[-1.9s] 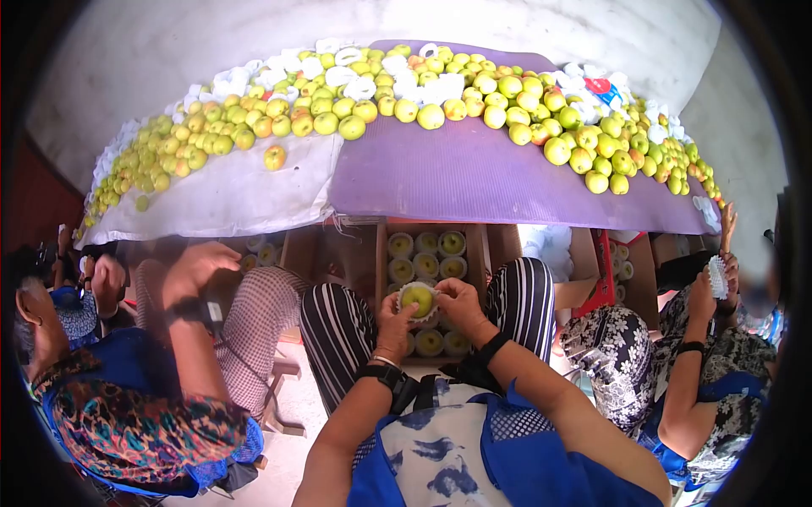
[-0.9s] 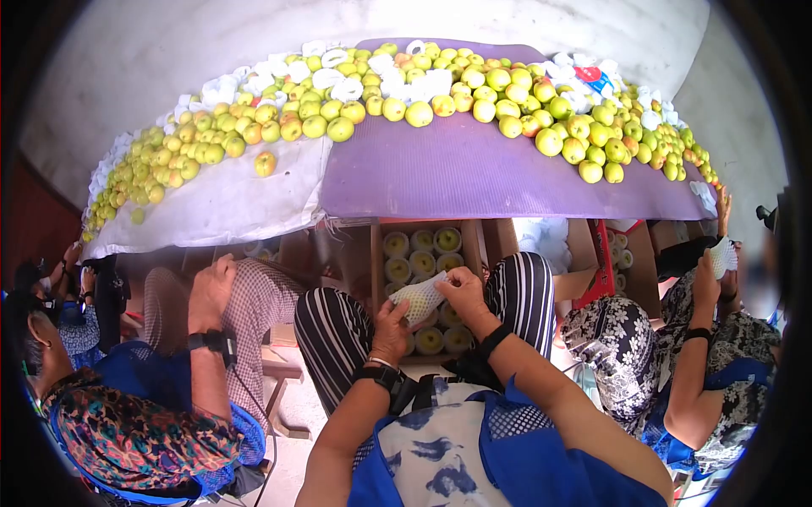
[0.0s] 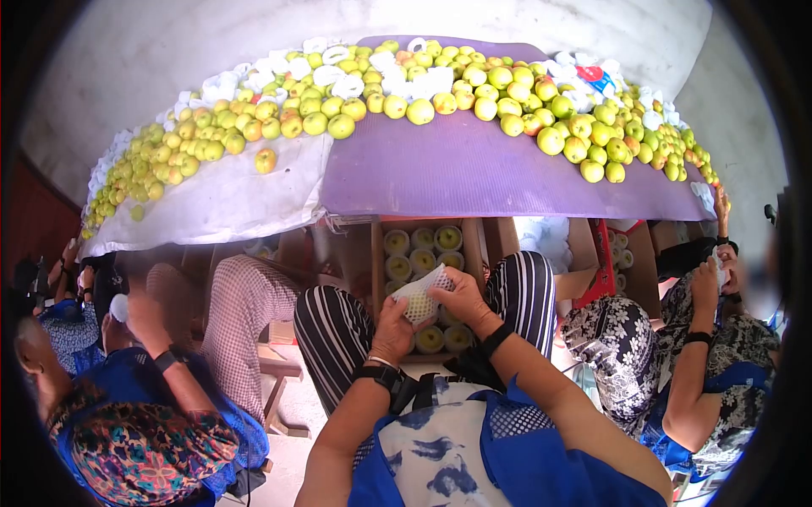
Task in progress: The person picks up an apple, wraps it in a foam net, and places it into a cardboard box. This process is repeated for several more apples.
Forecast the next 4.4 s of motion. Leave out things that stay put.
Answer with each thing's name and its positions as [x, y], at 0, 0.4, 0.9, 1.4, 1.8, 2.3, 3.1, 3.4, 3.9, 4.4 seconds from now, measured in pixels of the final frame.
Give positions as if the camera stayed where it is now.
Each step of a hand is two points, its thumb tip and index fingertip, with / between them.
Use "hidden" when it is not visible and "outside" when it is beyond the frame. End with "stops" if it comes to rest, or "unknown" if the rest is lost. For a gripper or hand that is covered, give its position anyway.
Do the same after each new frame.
yellow-green apple: [414, 305] [417, 306] [409, 295] [405, 292] [412, 300] [429, 308] [406, 291] [406, 299] [417, 295] [407, 326]
white foam net: [421, 295] [420, 300] [412, 290] [402, 292] [410, 299] [424, 309] [406, 296] [405, 302] [412, 297] [404, 326]
left hand: [405, 299]/[409, 290] [420, 304]/[413, 296] [400, 299]/[406, 288] [390, 296]/[402, 284] [396, 301]/[402, 284] [414, 311]/[416, 289] [382, 296]/[400, 281] [381, 296]/[402, 284] [382, 296]/[397, 294] [271, 282]/[293, 264]
right hand: [431, 291]/[433, 282] [429, 290]/[429, 280] [415, 308]/[408, 299] [411, 324]/[409, 316] [435, 292]/[435, 276] [438, 279]/[431, 283] [430, 293]/[425, 293] [428, 306]/[432, 292] [415, 311]/[410, 279] [403, 333]/[406, 309]

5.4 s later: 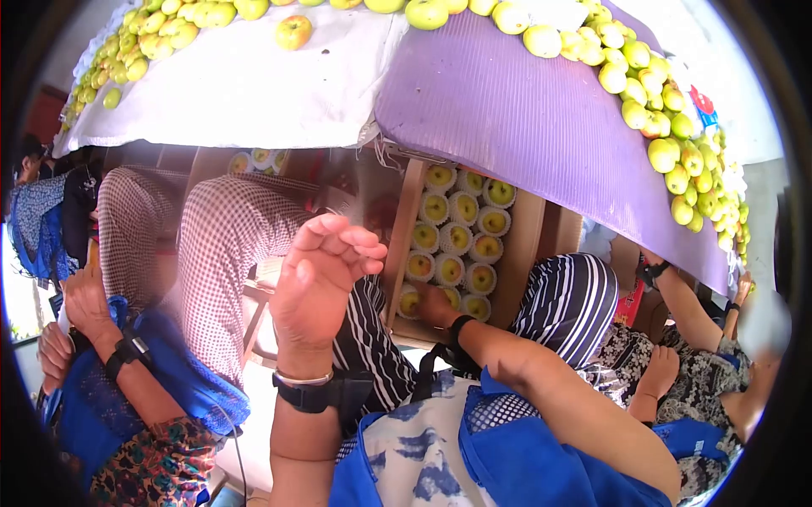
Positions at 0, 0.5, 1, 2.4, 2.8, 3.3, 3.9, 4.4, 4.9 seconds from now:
yellow-green apple: [444, 300] [441, 300] [443, 302] hidden hidden [454, 320] stops
white foam net: [445, 299] [442, 299] [444, 299] hidden hidden [453, 319] stops
white foam net: [546, 13] [546, 13] [546, 13] [536, 13] [549, 79] [463, 272] [459, 272] [465, 284] [448, 263]
left hand: [295, 273]/[338, 219] [304, 267]/[339, 225] [310, 264]/[345, 223] [434, 133]/[440, 137] [459, 169]/[463, 164] [454, 296]/[457, 294] [468, 299]/[468, 303] [444, 286]/[446, 281] [457, 291]/[454, 277]
right hand: [412, 308]/[410, 282] [413, 306]/[423, 275] [418, 304]/[423, 286] [541, 9]/[547, 7] [618, 74]/[576, 84] [503, 279]/[479, 281] [472, 299]/[481, 284] [504, 275]/[498, 273] [509, 282]/[507, 274]

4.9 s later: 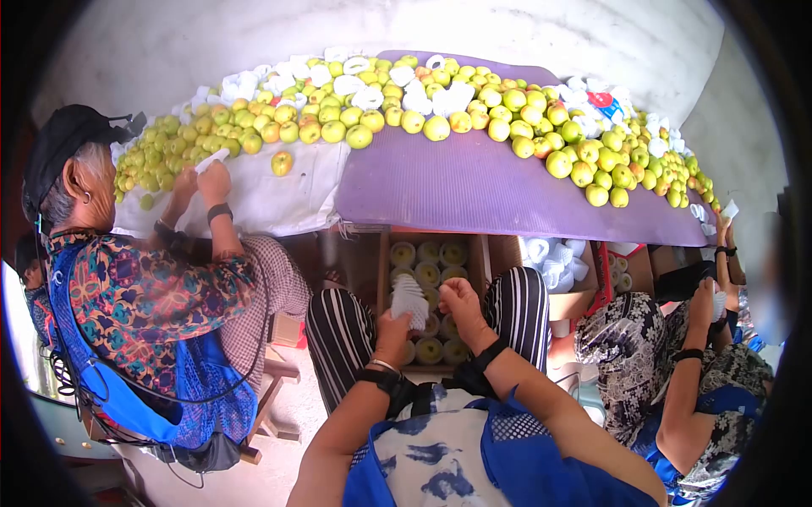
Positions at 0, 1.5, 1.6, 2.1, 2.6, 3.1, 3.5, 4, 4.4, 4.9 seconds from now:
white foam net: [409, 302] [427, 310] [427, 310] [429, 304] [413, 311] [411, 318] [406, 323] hidden hidden hidden
left hand: [415, 313]/[413, 307] [415, 322]/[422, 304] [415, 324]/[422, 308] [435, 319]/[440, 317] [410, 302]/[419, 300] [412, 300]/[416, 296] [394, 292]/[399, 295] [416, 306]/[414, 333] [406, 304]/[406, 334] [399, 304]/[403, 333]
right hand: [444, 290]/[444, 287] [441, 302]/[436, 299] [441, 301]/[437, 299] [422, 315]/[415, 314] [411, 341]/[410, 336] [414, 349]/[414, 345] [411, 349]/[416, 348] [408, 335]/[415, 333] [407, 334]/[411, 330] [403, 336]/[408, 329]

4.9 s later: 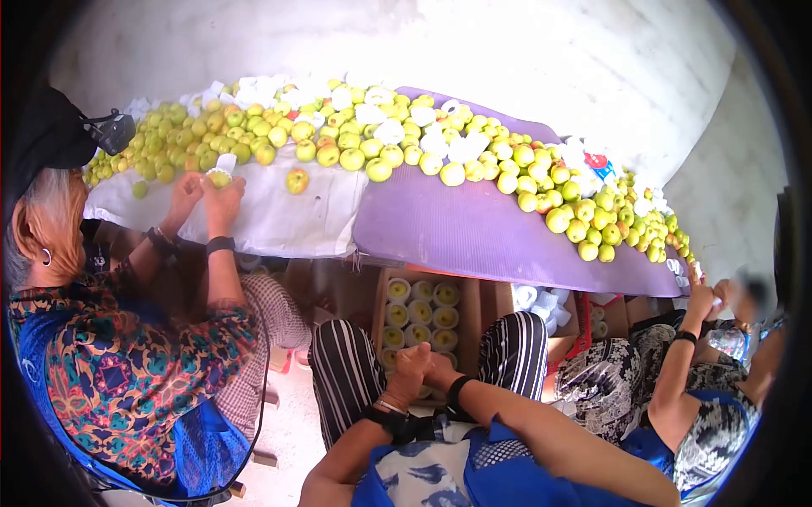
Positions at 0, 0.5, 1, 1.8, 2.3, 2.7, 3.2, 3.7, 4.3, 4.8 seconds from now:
white foam net: hidden [403, 359] [427, 350] [418, 325] [423, 336] [430, 339] [423, 340] [421, 339] [424, 331] [423, 328]
green apple: [452, 174] [452, 174] [452, 174] [452, 174] [452, 174] [452, 174] [452, 174] [452, 174] [452, 174] [453, 191]
left hand: [423, 341]/[421, 368] [370, 324]/[387, 350] [413, 336]/[420, 338] [387, 332]/[389, 329] [392, 337]/[394, 334] [422, 344]/[420, 345] [419, 338]/[418, 340] [420, 338]/[420, 338] [417, 328]/[415, 329] [418, 327]/[416, 327]
right hand: [407, 370]/[410, 364] [402, 368]/[406, 363] [420, 371]/[428, 366] [429, 352]/[423, 342] [444, 339]/[443, 332] [431, 344]/[432, 338] [433, 340]/[427, 339] [430, 337]/[425, 340] [453, 194]/[460, 176] [446, 180]/[457, 164]

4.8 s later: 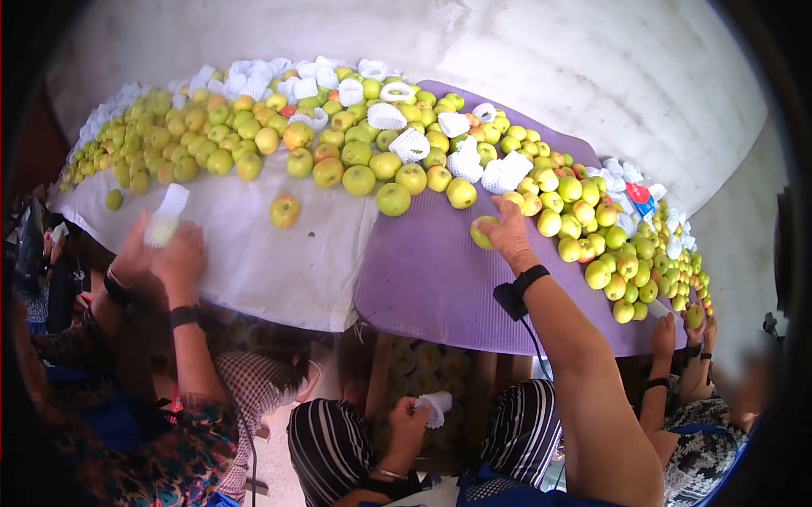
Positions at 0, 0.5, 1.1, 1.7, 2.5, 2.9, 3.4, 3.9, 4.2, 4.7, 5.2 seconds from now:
white foam net: [434, 407] [437, 410] [418, 416] [419, 417] [435, 417] [437, 413] [430, 421] [431, 414] [430, 410] [433, 408] [438, 419]
green apple: [486, 232] [483, 265] [456, 428] [443, 444] [443, 423] [442, 420] [436, 421] [430, 416] [428, 413] [419, 417] [427, 424]
left hand: [428, 405]/[426, 404] [430, 407]/[429, 405] [415, 411]/[412, 413] [423, 417]/[416, 415] [427, 424]/[424, 423] [428, 426]/[425, 425] [441, 432]/[427, 417] [426, 423]/[413, 405] [426, 424]/[410, 409] [421, 422]/[409, 406] [427, 425]/[427, 409]
right hand: [481, 221]/[495, 200] [480, 273]/[476, 247] [467, 442]/[451, 419] [457, 454]/[433, 435] [440, 440]/[445, 414] [438, 435]/[450, 409] [437, 440]/[447, 414] [449, 425]/[451, 411] [450, 413]/[451, 409] [446, 434]/[445, 426] [465, 404]/[467, 400]

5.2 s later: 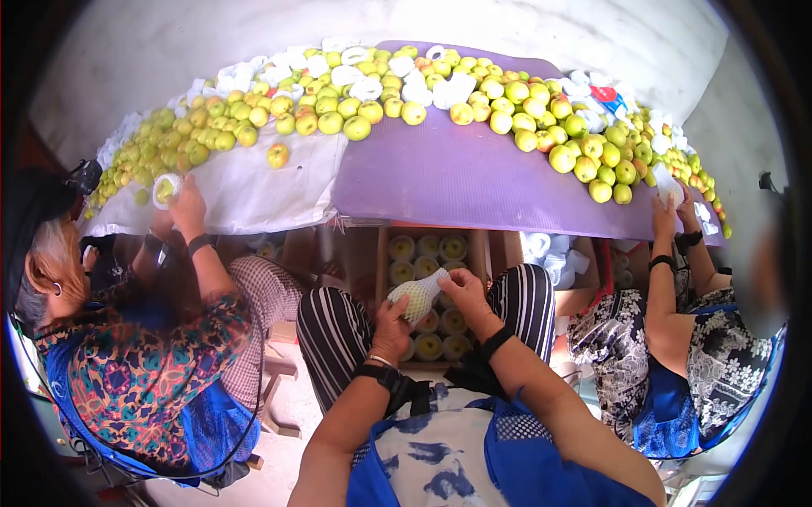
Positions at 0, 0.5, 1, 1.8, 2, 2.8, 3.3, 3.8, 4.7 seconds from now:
green apple: [410, 302] [412, 306] [417, 305] [415, 299] [414, 298] [406, 298] [418, 306] [414, 298] [427, 294]
left hand: [404, 295]/[408, 287] [399, 294]/[410, 293] [412, 299]/[413, 290] [409, 301]/[414, 291] [406, 301]/[415, 290] [383, 297]/[402, 281] [401, 301]/[414, 287] [394, 295]/[412, 285] [402, 295]/[416, 285]
right hand: [442, 280]/[446, 279] [434, 291]/[435, 286] [430, 291]/[432, 286] [423, 307]/[418, 298] [423, 309]/[418, 300] [432, 302]/[434, 296] [433, 292]/[431, 287] [439, 283]/[434, 289] [433, 288]/[426, 281]

